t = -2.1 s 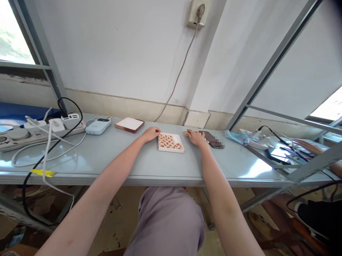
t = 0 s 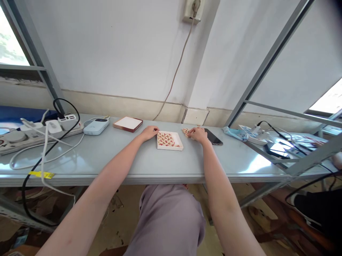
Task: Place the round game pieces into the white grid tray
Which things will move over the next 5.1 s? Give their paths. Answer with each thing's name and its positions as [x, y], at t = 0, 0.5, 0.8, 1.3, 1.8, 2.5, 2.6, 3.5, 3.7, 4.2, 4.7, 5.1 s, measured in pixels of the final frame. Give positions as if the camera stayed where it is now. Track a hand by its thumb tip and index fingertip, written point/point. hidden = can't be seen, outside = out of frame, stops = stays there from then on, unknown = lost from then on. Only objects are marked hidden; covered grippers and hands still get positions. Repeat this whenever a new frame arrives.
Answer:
round wooden game piece: hidden [175, 144] [176, 144] [187, 138] [193, 137] hidden hidden hidden hidden hidden hidden hidden
right hand: [187, 134]/[190, 134] [177, 146]/[176, 145] [178, 147]/[177, 145] [187, 139]/[189, 138] [189, 136]/[192, 134] [183, 136]/[183, 134] [178, 134]/[177, 133] [179, 129]/[180, 128] [181, 131]/[182, 131] [181, 131]/[181, 132] [181, 133]/[181, 130] [172, 140]/[169, 137]

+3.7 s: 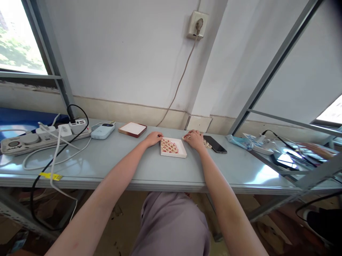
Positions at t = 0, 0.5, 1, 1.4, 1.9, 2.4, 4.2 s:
round wooden game piece: hidden hidden hidden [171, 143] [175, 141] [186, 140] hidden
right hand: [184, 138]/[184, 137] [184, 138]/[183, 138] [184, 139]/[184, 137] [175, 146]/[172, 143] [176, 143]/[176, 141] [187, 141]/[188, 140] [211, 143]/[218, 141]

